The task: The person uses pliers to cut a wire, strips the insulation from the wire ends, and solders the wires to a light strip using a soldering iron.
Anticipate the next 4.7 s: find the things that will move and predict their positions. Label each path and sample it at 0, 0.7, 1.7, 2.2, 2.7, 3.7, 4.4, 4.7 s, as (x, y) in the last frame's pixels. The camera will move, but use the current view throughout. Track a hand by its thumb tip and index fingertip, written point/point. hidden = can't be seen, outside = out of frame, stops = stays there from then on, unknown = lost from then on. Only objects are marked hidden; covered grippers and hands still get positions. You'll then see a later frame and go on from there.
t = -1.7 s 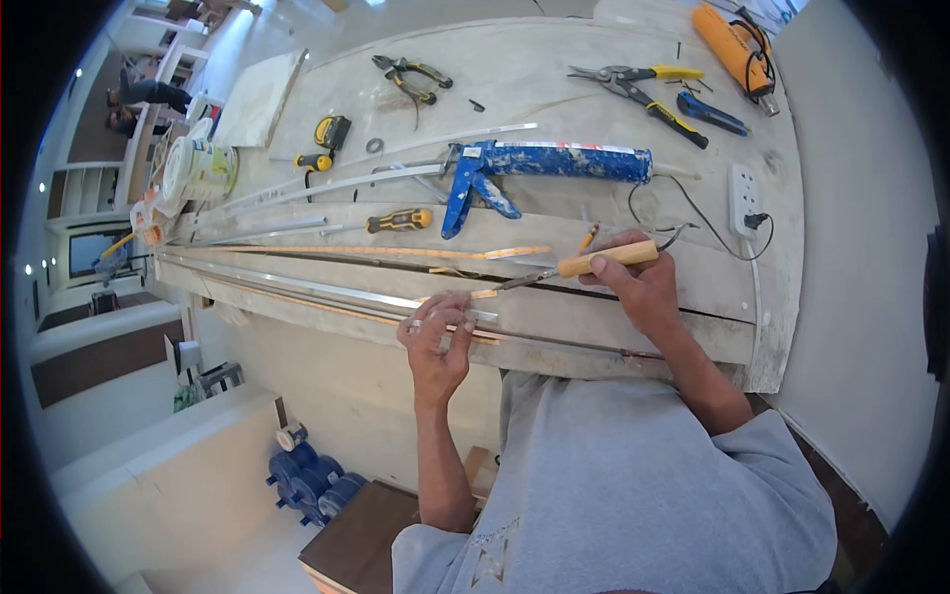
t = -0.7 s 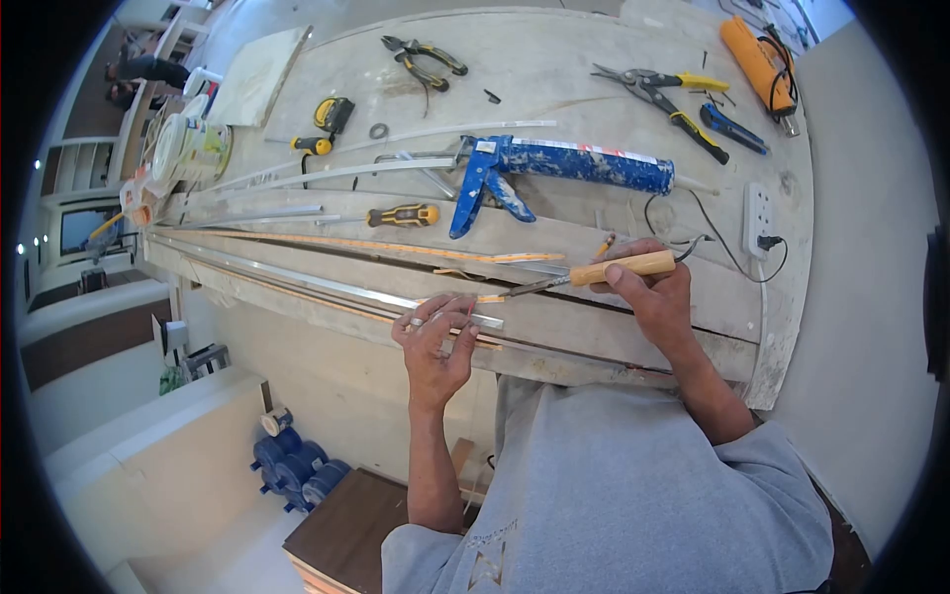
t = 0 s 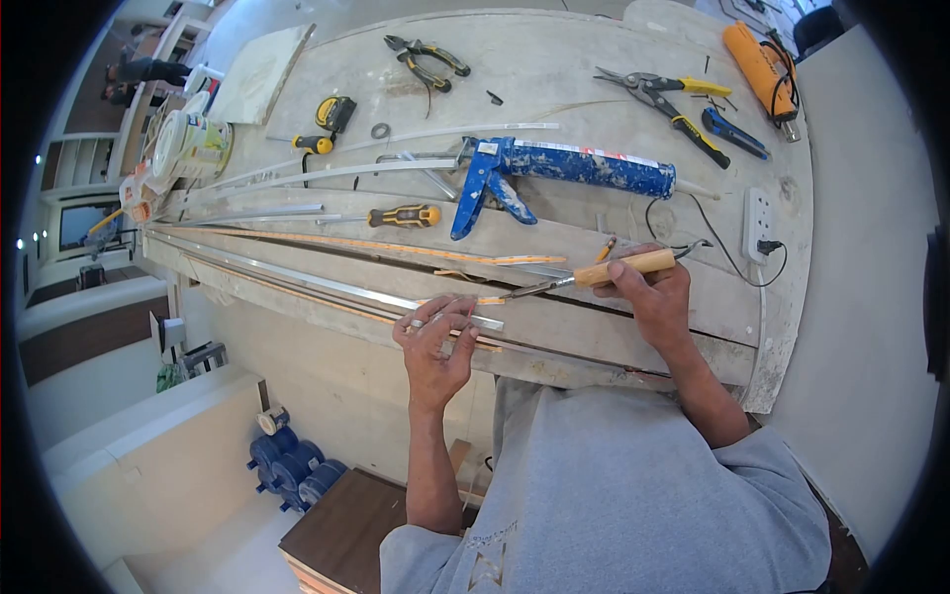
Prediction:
wooden-handled soldering iron: (595, 273) (597, 273) (604, 270) (591, 246) (569, 234) (590, 232) (494, 103) (482, 90)
short red wire: hidden hidden hidden (519, 297) (525, 303) (441, 367) (360, 356) (349, 357)
right hand: (617, 260)/(615, 256) (619, 258)/(616, 255) (629, 253)/(624, 252) (609, 223)/(612, 219) (583, 207)/(583, 205) (624, 206)/(613, 220) (482, 71)/(519, 87) (462, 59)/(500, 77)

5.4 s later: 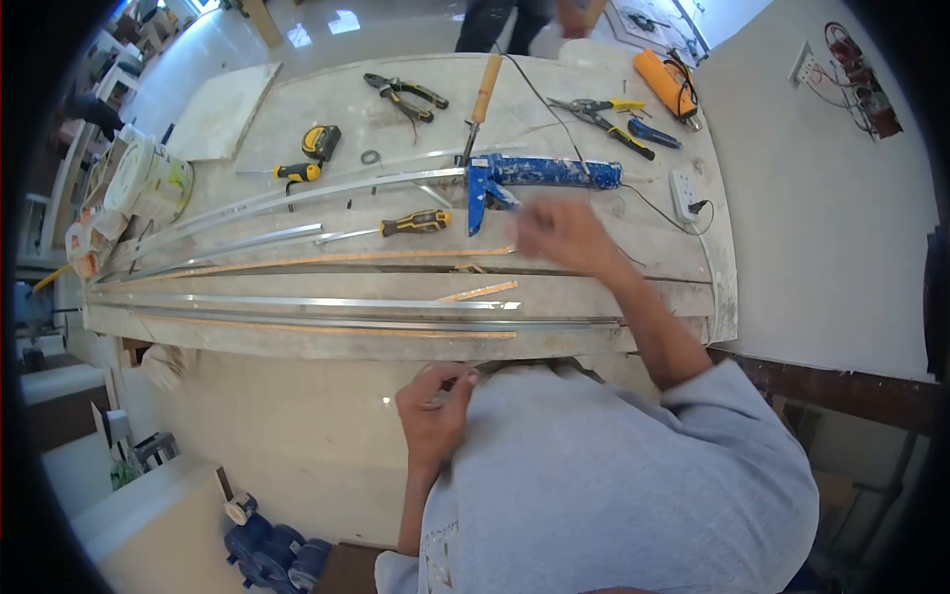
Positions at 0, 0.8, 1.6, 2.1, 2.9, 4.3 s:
short red wire: (478, 371) (520, 373) (498, 371) (520, 371) (536, 355) (541, 273)
left hand: (470, 373)/(466, 369) (504, 383)/(503, 376) (480, 378)/(475, 376) (496, 380)/(494, 375) (514, 357)/(516, 352) (540, 273)/(545, 278)
right hand: (510, 227)/(522, 225) (543, 366)/(543, 354) (553, 340)/(558, 332) (549, 363)/(542, 354) (557, 339)/(555, 338) (468, 113)/(474, 110)

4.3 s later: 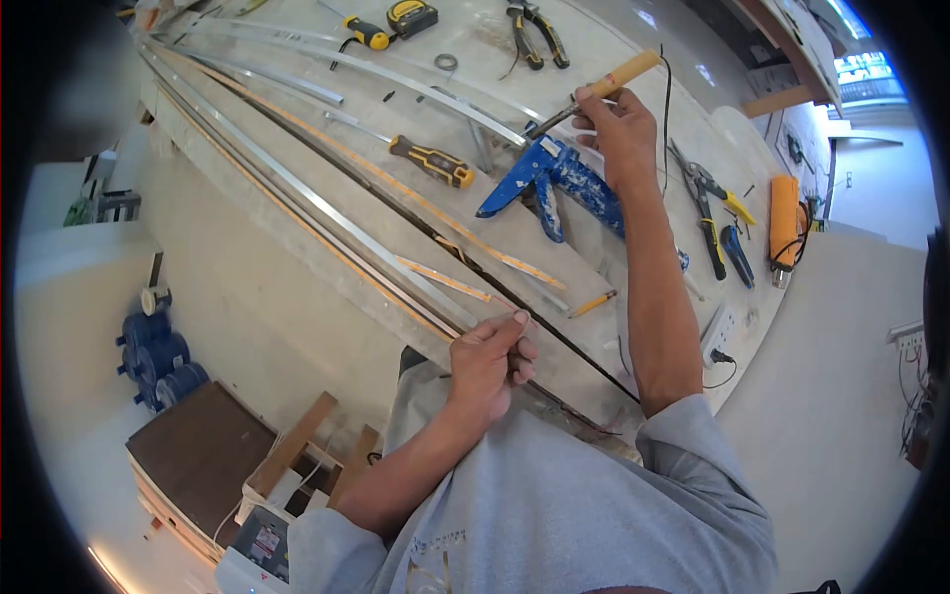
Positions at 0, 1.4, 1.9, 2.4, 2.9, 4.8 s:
wooden-handled soldering iron: (597, 91) (609, 274) (606, 276) (624, 301) (621, 313) (594, 282)
short red wire: (522, 312) (512, 332) (504, 331) (445, 330) (454, 323) (510, 310)
orange LED light strip: (327, 208) (327, 208) (327, 208) (307, 206) (315, 204) (317, 206)
orange LED light strip with aluminium channel: (387, 178) (398, 181) (400, 161) stops
left hand: (521, 311)/(523, 319) (520, 336)/(524, 344) (514, 343)/(516, 349) (435, 328)/(438, 321) (444, 322)/(447, 316) (517, 314)/(519, 321)
right hand: (580, 88)/(590, 92) (626, 264)/(603, 262) (625, 268)/(605, 254) (640, 295)/(630, 284) (637, 309)/(632, 292) (600, 274)/(597, 261)

